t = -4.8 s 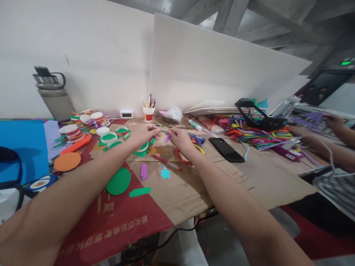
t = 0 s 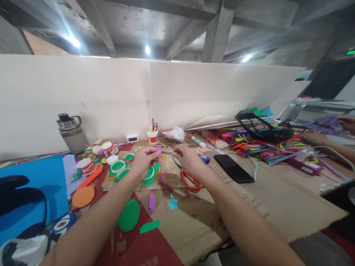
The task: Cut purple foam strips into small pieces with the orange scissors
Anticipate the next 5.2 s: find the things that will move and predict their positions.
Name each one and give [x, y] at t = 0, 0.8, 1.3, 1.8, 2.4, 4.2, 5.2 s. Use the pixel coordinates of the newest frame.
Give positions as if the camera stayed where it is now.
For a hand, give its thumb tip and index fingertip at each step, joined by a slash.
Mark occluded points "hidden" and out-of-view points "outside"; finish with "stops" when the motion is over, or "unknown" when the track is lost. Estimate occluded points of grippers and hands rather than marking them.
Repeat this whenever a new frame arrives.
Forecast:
orange-handled scissors: [187, 176] [180, 166] [169, 156] [166, 160] [167, 162] [165, 167] [167, 164]
purple foam strip: [159, 149] [145, 142] [151, 141] [154, 141] [157, 145] [147, 140] [155, 143]
left hand: [162, 152]/[159, 153] [149, 142]/[146, 141] [152, 142]/[149, 142] [155, 142]/[153, 144] [160, 146]/[157, 147] [152, 141]/[149, 143] [159, 146]/[155, 148]
right hand: [173, 154]/[173, 154] [186, 170]/[183, 163] [168, 161]/[166, 145] [161, 162]/[162, 151] [161, 161]/[159, 154] [159, 166]/[161, 167] [161, 163]/[160, 160]

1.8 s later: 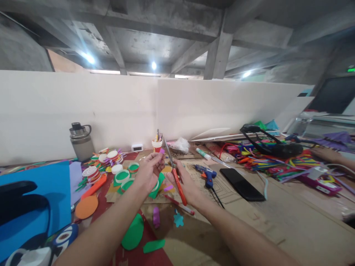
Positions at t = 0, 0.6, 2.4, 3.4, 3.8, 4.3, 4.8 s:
right hand: [168, 173]/[168, 162] [169, 173]/[166, 165] [166, 177]/[167, 178] [168, 174]/[167, 171] stops

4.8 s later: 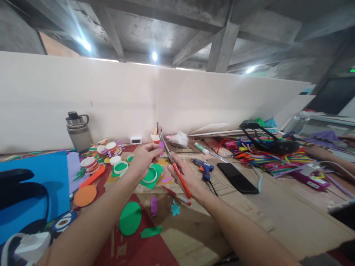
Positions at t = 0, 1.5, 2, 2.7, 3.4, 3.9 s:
purple foam strip: [161, 146] [160, 144] [158, 144] [157, 143] [152, 142] [151, 141]
left hand: [165, 149]/[162, 151] [162, 147]/[158, 149] [161, 146]/[156, 149] [160, 145]/[155, 148] [157, 144]/[154, 145] [157, 143]/[153, 145]
right hand: [166, 166]/[167, 165] [167, 166]/[170, 167] [167, 166]/[170, 168] [167, 167]/[171, 169] [166, 168]/[172, 171] [165, 168]/[173, 172]

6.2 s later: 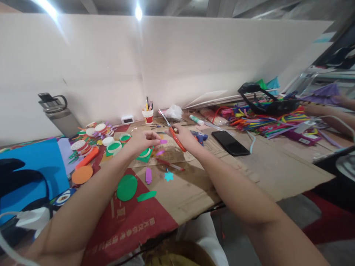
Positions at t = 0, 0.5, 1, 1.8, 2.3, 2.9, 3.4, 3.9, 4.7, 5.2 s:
orange-handled scissors: [173, 133] [178, 144] [177, 150] [179, 150] [179, 150] [171, 148] [168, 145] [154, 135] [151, 141] [152, 144]
purple foam strip: [163, 142] [165, 148] [149, 178] [146, 179] stops
purple foam strip: [160, 153] [160, 153] [160, 153] [159, 143] [159, 135] [147, 132] [146, 128] [142, 123] stops
left hand: [163, 142]/[160, 141] [162, 149]/[161, 149] [147, 177]/[151, 173] [157, 146]/[156, 146] [160, 135]/[158, 137] [146, 127]/[141, 131] [144, 123]/[140, 124] [136, 120]/[137, 122] [137, 120]/[136, 122] [139, 121]/[138, 124]
right hand: [165, 130]/[169, 131] [171, 140]/[176, 140] [175, 148]/[176, 142] [162, 152]/[162, 152] [159, 136]/[160, 138] [173, 149]/[172, 147] [171, 145]/[174, 139] [162, 144]/[155, 131] [159, 148]/[153, 143] [160, 147]/[154, 143]

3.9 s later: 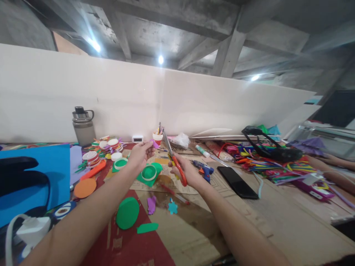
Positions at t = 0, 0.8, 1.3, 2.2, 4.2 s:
orange-handled scissors: [175, 160] [174, 165] [175, 168] [174, 168] [171, 169]
right hand: [173, 169]/[167, 155] [170, 172]/[165, 167] [171, 172]/[166, 166] [173, 174]/[168, 170] [163, 169]/[169, 169]

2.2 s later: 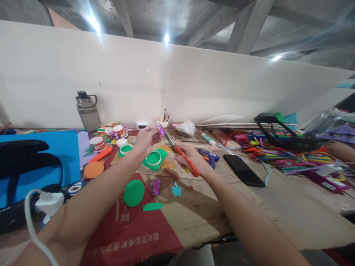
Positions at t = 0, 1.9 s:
right hand: [177, 159]/[172, 155] [167, 154]/[173, 155]

